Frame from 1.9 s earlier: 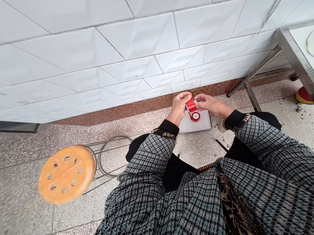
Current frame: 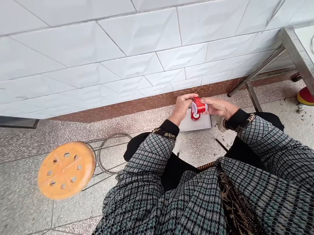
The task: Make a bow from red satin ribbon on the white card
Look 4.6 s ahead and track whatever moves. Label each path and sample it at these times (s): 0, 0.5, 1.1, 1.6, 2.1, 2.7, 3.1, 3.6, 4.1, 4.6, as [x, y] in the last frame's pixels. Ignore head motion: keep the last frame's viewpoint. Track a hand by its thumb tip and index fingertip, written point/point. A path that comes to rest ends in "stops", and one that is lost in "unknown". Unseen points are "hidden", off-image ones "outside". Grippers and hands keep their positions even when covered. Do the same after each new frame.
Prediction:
wide spool of red satin ribbon: [199, 106] [200, 105] [199, 103] [197, 110] [197, 109] [200, 99] [200, 98] [197, 104] [195, 110] [193, 111]
left hand: [194, 101]/[197, 96] [198, 100]/[200, 99] [196, 101]/[198, 100] [185, 93]/[191, 93] [186, 92]/[191, 93] [196, 100]/[200, 101] [201, 103]/[199, 100] [193, 93]/[202, 106] [195, 96]/[197, 101] [193, 100]/[192, 100]
right hand: [197, 102]/[198, 101] [198, 99]/[199, 101] [198, 96]/[199, 99] [196, 102]/[198, 105] [199, 100]/[198, 103] [200, 93]/[198, 95] [200, 93]/[197, 93] [198, 106]/[194, 100] [197, 114]/[192, 108] [195, 114]/[189, 108]

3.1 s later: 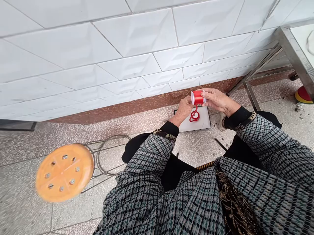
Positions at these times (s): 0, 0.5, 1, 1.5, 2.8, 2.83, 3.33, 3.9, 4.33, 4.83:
wide spool of red satin ribbon: [198, 98] [195, 104] [194, 110] [192, 111] [191, 108] stops
left hand: [199, 103]/[198, 100] [191, 93]/[200, 106] [193, 96]/[195, 101] [191, 100]/[190, 100] [189, 95]/[189, 99] [189, 95]/[189, 99] [184, 95]/[184, 97] [190, 100]/[189, 101] stops
right hand: [198, 93]/[195, 93] [197, 106]/[192, 100] [195, 114]/[190, 108] [193, 114]/[187, 108] [193, 109]/[193, 106] [193, 109]/[192, 106] [194, 107]/[195, 105] [195, 110]/[193, 105] [193, 105]/[194, 104] [195, 108]/[194, 104]

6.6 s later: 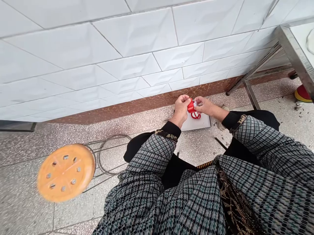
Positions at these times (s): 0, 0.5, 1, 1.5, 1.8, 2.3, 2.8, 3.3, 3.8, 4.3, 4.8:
wide spool of red satin ribbon: [192, 106] [191, 106] [191, 106] [189, 106] [186, 106] [161, 111] [180, 120] [185, 116] [189, 115] [187, 122] [187, 121]
left hand: [190, 100]/[188, 98] [192, 99]/[193, 98] [189, 99]/[190, 96] [187, 100]/[187, 98] [186, 98]/[184, 97] [163, 100]/[162, 99] [184, 109]/[184, 110] [189, 108]/[190, 108] [192, 107]/[194, 106] [194, 115]/[196, 111] [193, 114]/[195, 110]
right hand: [194, 110]/[194, 103] [194, 109]/[194, 102] [194, 110]/[193, 103] [192, 111]/[189, 103] [188, 103]/[186, 95] [197, 102]/[197, 104] [242, 25]/[230, 19] [230, 79]/[231, 69] [196, 106]/[196, 106] [193, 112]/[198, 116] [202, 103]/[199, 104]

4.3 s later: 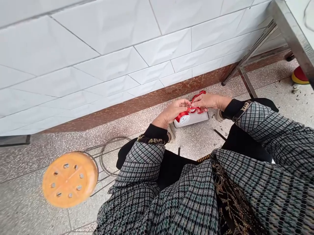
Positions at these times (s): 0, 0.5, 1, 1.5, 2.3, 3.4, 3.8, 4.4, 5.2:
wide spool of red satin ribbon: [183, 117] [183, 117] [170, 113] [166, 124] hidden hidden [187, 111] stops
left hand: [189, 110]/[191, 106] [188, 109]/[189, 105] [171, 105]/[170, 104] [168, 111]/[167, 112] [186, 119]/[188, 118] [189, 114]/[191, 111] [191, 115]/[190, 111] [189, 114]/[187, 111] [188, 113]/[187, 111]
right hand: [188, 107]/[193, 111] [196, 97]/[193, 98] [204, 99]/[200, 97] [200, 122]/[200, 120] [203, 119]/[203, 121] [197, 115]/[198, 114] unknown

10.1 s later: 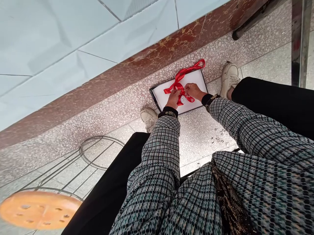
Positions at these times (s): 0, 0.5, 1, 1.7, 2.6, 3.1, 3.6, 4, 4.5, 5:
wide spool of red satin ribbon: [182, 100] [182, 100] [182, 100] [182, 100] [182, 100] [182, 101] [183, 108] [201, 158] [175, 150] [167, 131]
thin roll of red ribbon with white core: [179, 90] [179, 90] [179, 90] [180, 89] [180, 88] [187, 88] stops
left hand: [182, 88]/[179, 91] [182, 87]/[179, 90] [182, 88]/[179, 90] [182, 88]/[180, 90] [181, 89]/[180, 90] [184, 89]/[181, 90] [175, 84]/[174, 87] [179, 120]/[182, 113] [138, 95]/[141, 90] [142, 91]/[149, 92]
right hand: [186, 90]/[183, 91] [186, 90]/[184, 91] [185, 90]/[183, 91] [185, 89]/[184, 89] [183, 89]/[181, 86] [194, 88]/[192, 86] [184, 105]/[190, 109] [192, 159]/[201, 155] [176, 131]/[183, 139] [165, 135]/[151, 113]

